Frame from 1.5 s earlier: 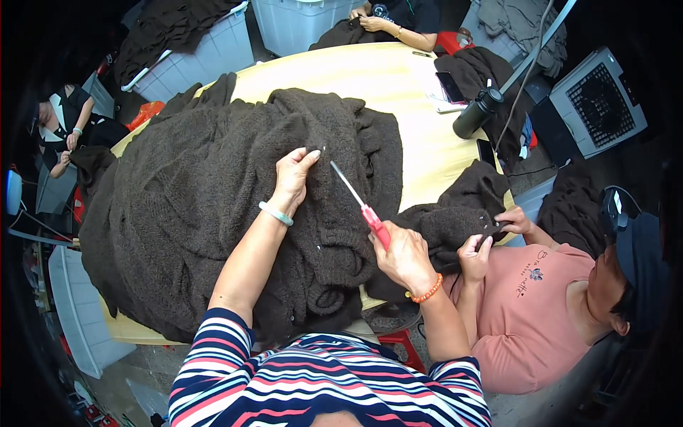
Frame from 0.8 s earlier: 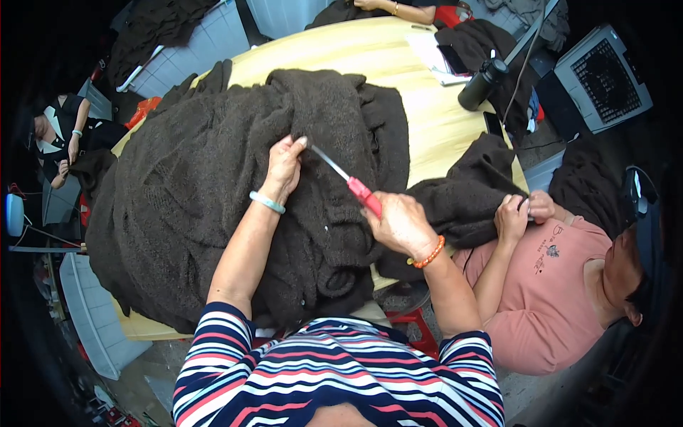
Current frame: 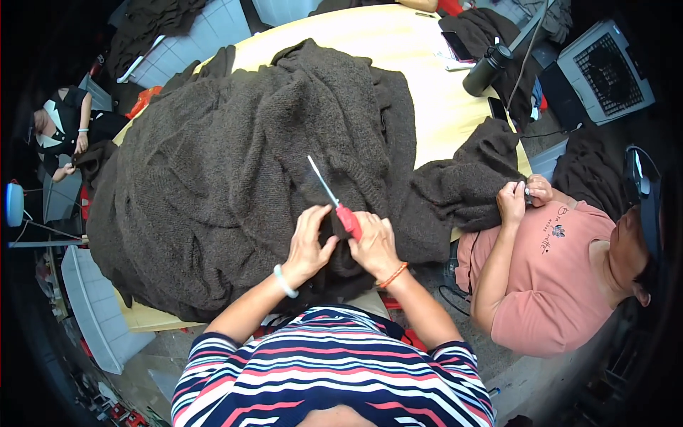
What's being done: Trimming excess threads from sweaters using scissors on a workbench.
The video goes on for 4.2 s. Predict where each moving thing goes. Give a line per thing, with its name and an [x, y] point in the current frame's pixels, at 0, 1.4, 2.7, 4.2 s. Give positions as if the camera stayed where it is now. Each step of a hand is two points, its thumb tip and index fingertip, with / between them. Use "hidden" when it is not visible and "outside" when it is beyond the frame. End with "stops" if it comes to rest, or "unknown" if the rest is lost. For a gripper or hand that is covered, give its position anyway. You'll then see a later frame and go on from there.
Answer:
red-handled thread trimming tool: [345, 216] [527, 4] [323, 214] [312, 257]
dark brown buttoned sweater: [315, 165] [247, 260] [271, 184] [264, 197]
left hand: [333, 236]/[328, 206] [186, 314]/[189, 300] [266, 168]/[272, 167] [259, 197]/[265, 202]
right hand: [353, 237]/[354, 216] [493, 37]/[478, 19] [324, 237]/[338, 227] [320, 281]/[330, 271]

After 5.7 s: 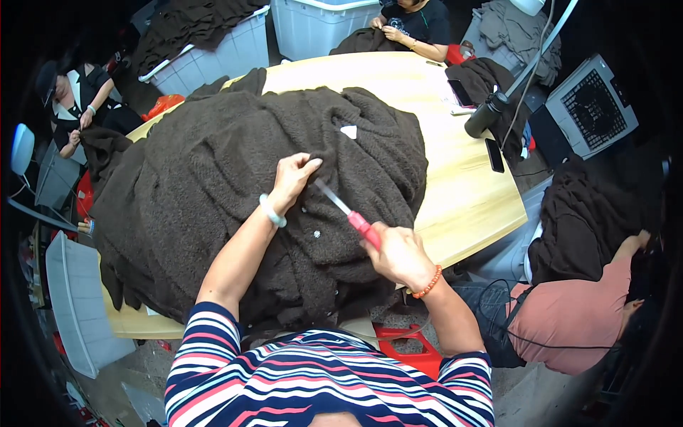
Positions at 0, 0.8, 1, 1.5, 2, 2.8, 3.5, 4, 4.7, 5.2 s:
red-handled thread trimming tool: [356, 221] [470, 212] [484, 210] [454, 235] [436, 251] [397, 229] [345, 278] [352, 266] [372, 260] [356, 264]
dark brown buttoned sweater: [320, 192] [429, 162] [442, 166] stops
dark brown buttoned sweater: hidden [305, 174] [305, 174] [322, 185] [344, 200] [287, 192] [286, 197] [285, 200] [297, 196] [292, 195]
left hand: [320, 160]/[318, 166] [518, 171]/[518, 168] [440, 192]/[440, 176] [366, 220]/[369, 186] [315, 127]/[315, 128] [296, 222]/[295, 201] [297, 229]/[299, 227] [294, 232]/[298, 228] [317, 215]/[308, 207] [309, 229]/[302, 226]
right hand: [365, 241]/[373, 235] [493, 203]/[493, 189] [475, 221]/[480, 216] [449, 250]/[452, 244] [429, 263]/[432, 259] [396, 244]/[397, 233] [361, 289]/[362, 276] [361, 288]/[364, 277] [379, 280]/[384, 275] [370, 279]/[375, 273]

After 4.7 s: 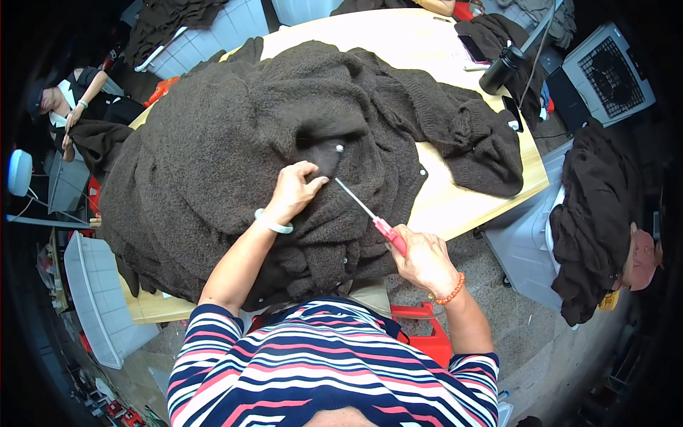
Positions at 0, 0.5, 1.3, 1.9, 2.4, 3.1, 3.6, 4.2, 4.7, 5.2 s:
red-handled thread trimming tool: [383, 226] [365, 230] [381, 219] [388, 224] [349, 272] [342, 283] [406, 241] [416, 273] [422, 223] [414, 256]
dark brown buttoned sweater: [299, 160] [293, 160] [300, 157] [289, 165] [275, 174] [276, 184] [297, 173] [305, 162] stops
left hand: [323, 180]/[314, 171] [315, 194]/[307, 192] [322, 171]/[325, 168] [311, 188]/[307, 182] [301, 198]/[305, 191] [278, 201]/[284, 194] [334, 211]/[328, 185] [356, 251]/[369, 241] [337, 258]/[335, 223] [376, 194]/[374, 193]
right hand: [391, 248]/[396, 242] [381, 247]/[386, 240] [396, 235]/[400, 231] [393, 246]/[398, 240] [367, 282]/[372, 276] [360, 295]/[364, 289] [408, 263]/[409, 255] [419, 293]/[425, 289] [419, 239]/[426, 236] [417, 272]/[423, 266]

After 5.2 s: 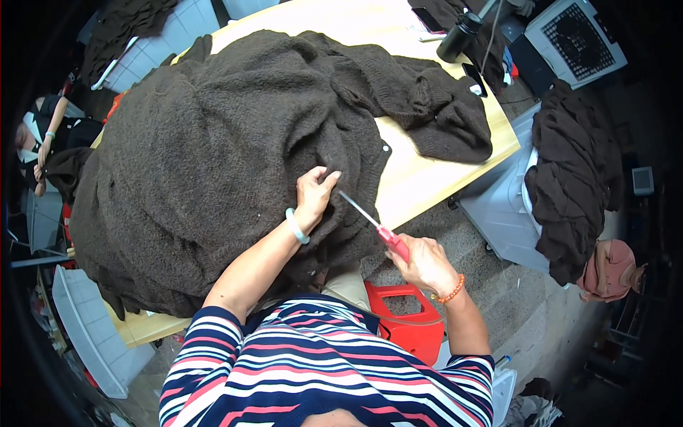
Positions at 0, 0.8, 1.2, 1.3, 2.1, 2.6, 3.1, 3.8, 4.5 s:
red-handled thread trimming tool: [386, 235] [409, 224] [386, 201] [386, 196] [384, 256] [392, 236] [388, 193] [372, 172] [405, 227]
dark brown buttoned sweater: [261, 149] [265, 144] [270, 138] [271, 139] [267, 144] [261, 143] [264, 137] [267, 140] [260, 148]
left hand: [338, 175]/[337, 175] [362, 219]/[353, 223] [369, 230]/[363, 230] [363, 234]/[363, 230] [345, 194]/[344, 200] [344, 158]/[321, 150] [331, 138]/[331, 135] [335, 148]/[334, 146] [363, 186]/[353, 172]
right hand: [392, 250]/[398, 244] [405, 248]/[412, 239] [372, 224]/[381, 214] [367, 221]/[380, 208] [388, 266]/[396, 259] [395, 252]/[401, 244] [392, 209]/[400, 208] [376, 192]/[384, 194] [404, 243]/[410, 239]

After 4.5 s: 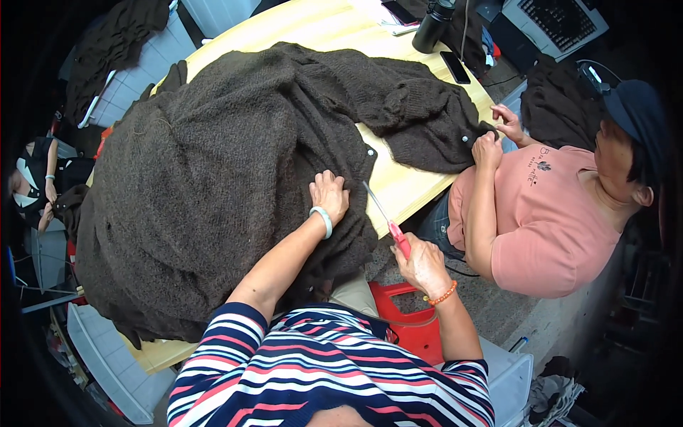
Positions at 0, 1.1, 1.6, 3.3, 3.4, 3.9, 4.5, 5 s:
red-handled thread trimming tool: [396, 232] [332, 251] [315, 270] [396, 238] [394, 249] [410, 219] [366, 179] [397, 221]
dark brown buttoned sweater: [245, 171] [239, 177] [241, 180] [243, 172] [251, 167] [259, 163] [242, 161] [226, 177]
left hand: [352, 193]/[340, 181] [259, 201]/[258, 197] [250, 210]/[246, 197] [343, 214]/[322, 181] [344, 221]/[325, 177] [312, 208]/[312, 195] [293, 236]/[290, 222] [261, 213]/[255, 193]
right hand: [396, 248]/[403, 243] [339, 272]/[347, 262] [326, 288]/[335, 278] [397, 254]/[402, 248] [400, 262]/[405, 257] [413, 235]/[420, 232] [376, 200]/[383, 198] [395, 239]/[400, 232]

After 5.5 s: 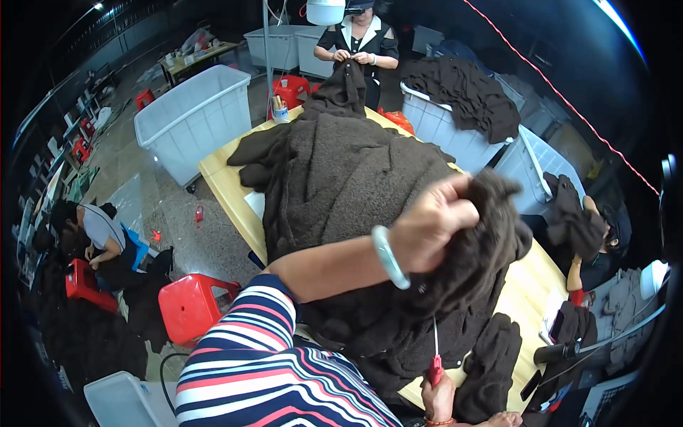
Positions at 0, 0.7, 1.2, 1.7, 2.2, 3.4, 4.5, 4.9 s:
red-handled thread trimming tool: [437, 365] [432, 296] [446, 356] [452, 395] [423, 388] [415, 376] [404, 372] [426, 362]
dark brown buttoned sweater: [454, 262] [497, 212] [541, 326] [504, 351] stops
dark brown buttoned sweater: [352, 181] [352, 181] [352, 181] [459, 288] [404, 260] [446, 276] [441, 269] [450, 272]
left hand: [479, 216]/[505, 189] [518, 202]/[534, 154] [567, 349]/[572, 342] [434, 308]/[455, 290] [380, 186]/[385, 181] [444, 321]/[430, 302] [420, 320]/[421, 314] [440, 302]/[437, 297]
right hand: [426, 373]/[428, 373] [428, 309]/[434, 298] [515, 373]/[515, 370] [439, 395]/[441, 397] [411, 390]/[413, 389] [402, 380]/[408, 380] [400, 382]/[404, 382] [419, 368]/[424, 367]

